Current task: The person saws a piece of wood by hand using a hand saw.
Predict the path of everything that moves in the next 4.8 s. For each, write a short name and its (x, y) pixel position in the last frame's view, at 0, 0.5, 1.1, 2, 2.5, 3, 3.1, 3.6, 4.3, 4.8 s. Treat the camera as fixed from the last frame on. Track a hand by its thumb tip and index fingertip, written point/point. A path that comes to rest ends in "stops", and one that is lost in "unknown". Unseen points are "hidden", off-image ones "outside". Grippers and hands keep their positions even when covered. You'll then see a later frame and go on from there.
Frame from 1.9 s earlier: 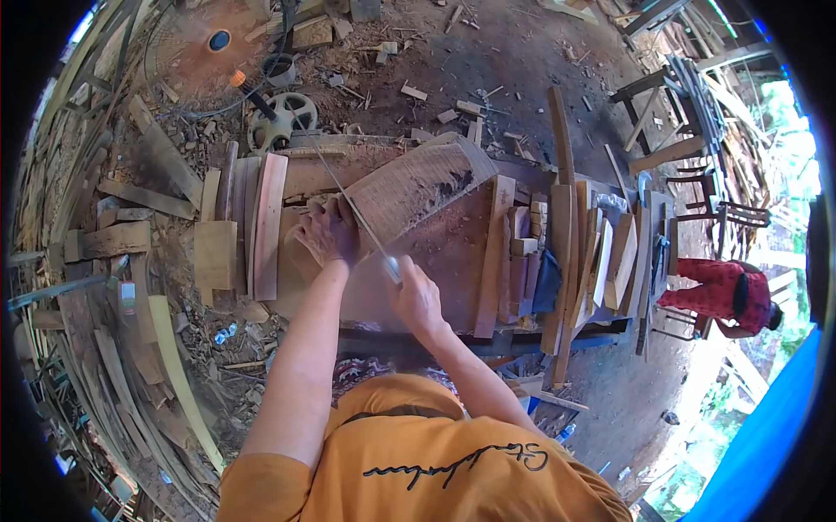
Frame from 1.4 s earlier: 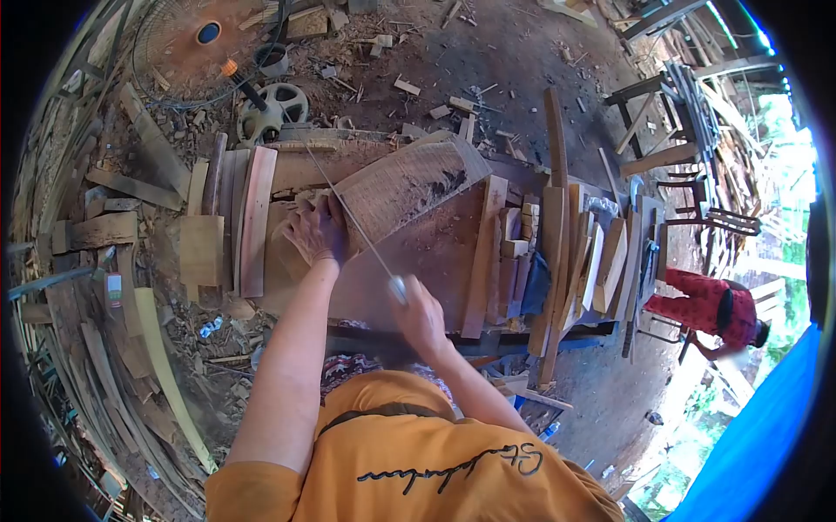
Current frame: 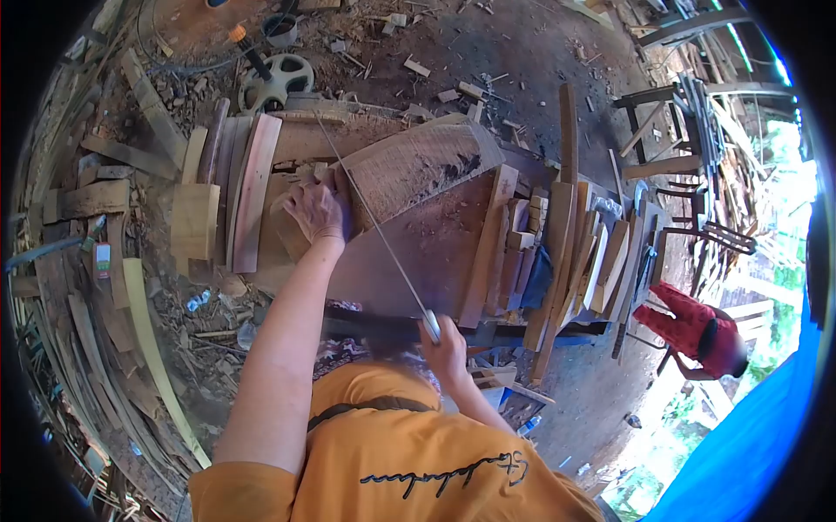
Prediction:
hand saw: (385, 243) (390, 254) (363, 205) (366, 208) (360, 200) (364, 204) (390, 247) (391, 244) (372, 204) (335, 184)
right hand: (418, 318)/(428, 314) (420, 331)/(432, 328) (398, 285)/(409, 274) (398, 280)/(411, 276) (399, 279)/(411, 271) (401, 282)/(411, 272) (422, 318)/(432, 313) (426, 320)/(438, 317) (395, 287)/(409, 281) (383, 265)/(395, 255)

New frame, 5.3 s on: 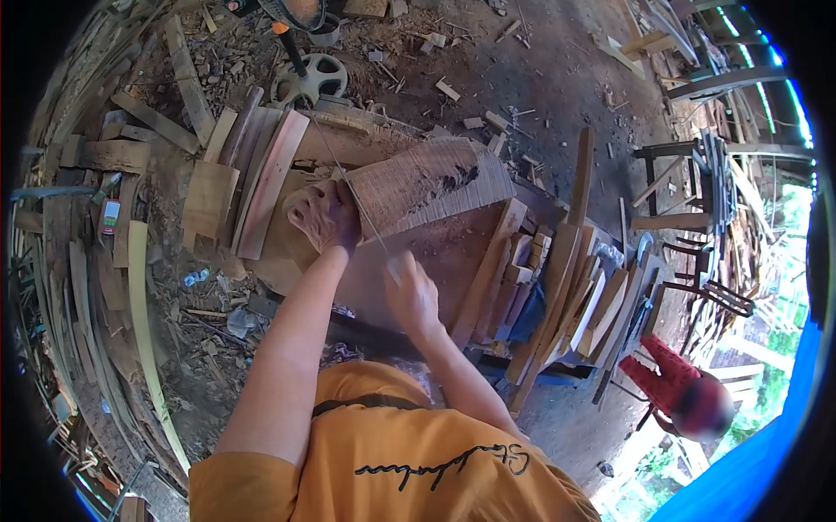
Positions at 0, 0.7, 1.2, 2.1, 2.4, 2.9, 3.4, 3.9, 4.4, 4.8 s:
hand saw: (358, 204) (385, 253) (383, 247) (387, 258) (383, 251) (388, 272) (385, 263) (384, 260) (380, 249) (382, 257)
wide rough-sawn wood plank: (389, 192) (391, 194) (393, 193) (399, 194) (398, 194) (397, 194) (400, 192) (404, 189) stops
right hand: (392, 278)/(404, 274) (405, 308)/(418, 305) (404, 313)/(415, 311) (408, 331)/(423, 332) (406, 328)/(418, 325) (410, 349)/(421, 351) (415, 351)/(427, 349) (417, 347)/(425, 339) (408, 337)/(420, 330) (412, 348)/(424, 346)

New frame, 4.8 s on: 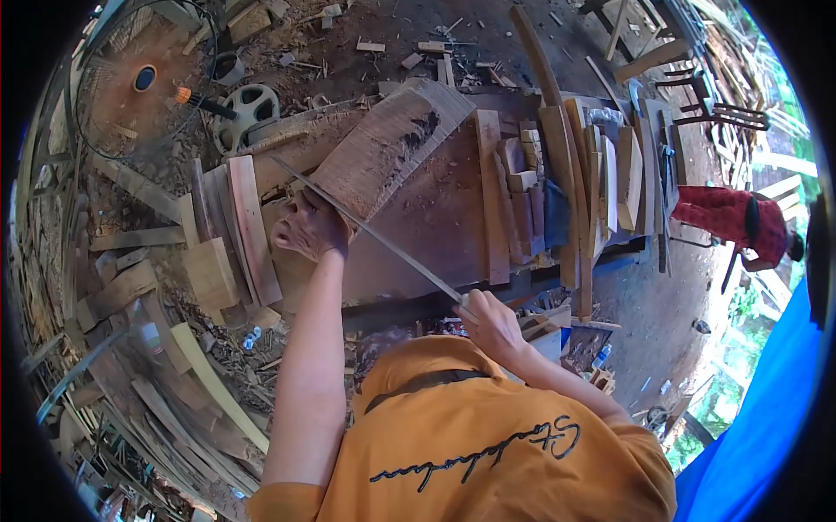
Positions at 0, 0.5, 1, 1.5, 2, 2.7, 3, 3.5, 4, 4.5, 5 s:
hand saw: (378, 238) (374, 234) (372, 232) (363, 225) (353, 216) (359, 221) (328, 197) (325, 195) (325, 193) (328, 198) (334, 203)
right hand: (450, 307)/(460, 299) (452, 307)/(459, 298) (438, 295)/(445, 285) (433, 292)/(438, 281) (427, 280)/(428, 266) (429, 285)/(435, 274) (399, 259)/(400, 245) (394, 253)/(394, 242) (387, 255)/(393, 244) (387, 256)/(392, 244) (398, 265)/(401, 251)

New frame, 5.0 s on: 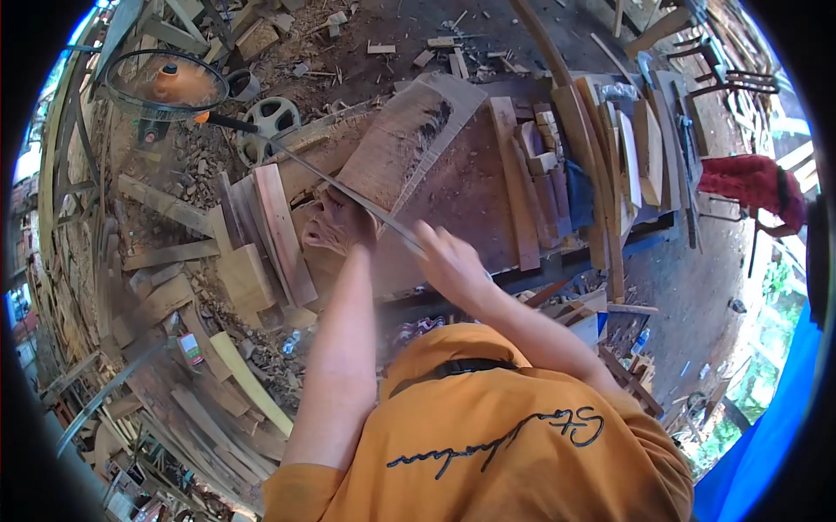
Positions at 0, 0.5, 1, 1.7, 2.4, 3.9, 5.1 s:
hand saw: (358, 198) (370, 205) (394, 221) (444, 206) (430, 177) (376, 206) (381, 201)
wide rough-sawn wood plank: (381, 158) (383, 163) (379, 167) (377, 176) (369, 190) (372, 183) (372, 177)
left hand: (332, 189)/(333, 195) (335, 187)/(334, 192) (333, 188)/(334, 191) (337, 188)/(328, 188) (381, 249)/(318, 203) (381, 230)/(324, 190) (335, 191)/(330, 192)
right hand: (425, 253)/(427, 240) (431, 262)/(437, 251) (441, 272)/(451, 263) (501, 299)/(515, 296) (518, 294)/(527, 286) (456, 278)/(468, 270) (448, 271)/(458, 268)

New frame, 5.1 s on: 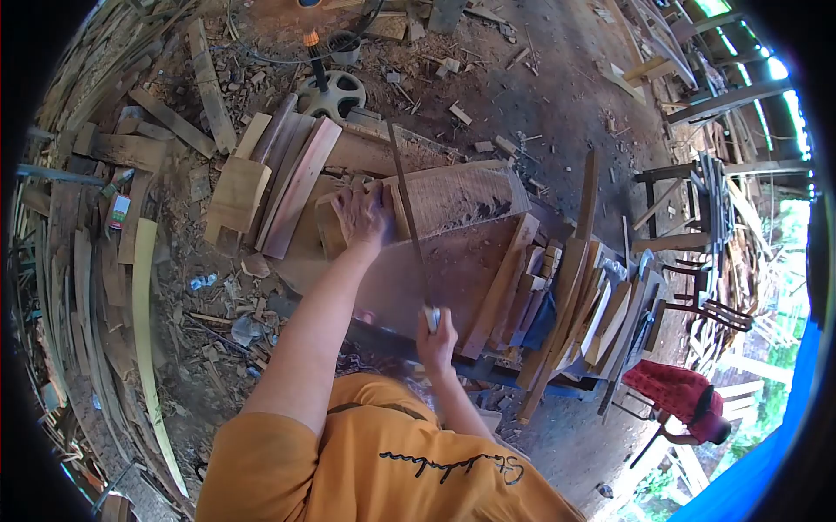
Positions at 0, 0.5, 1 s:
hand saw: (411, 224) (416, 241) (420, 253)
right hand: (422, 313)/(431, 317) (428, 334)/(437, 332) (432, 344)/(440, 342)

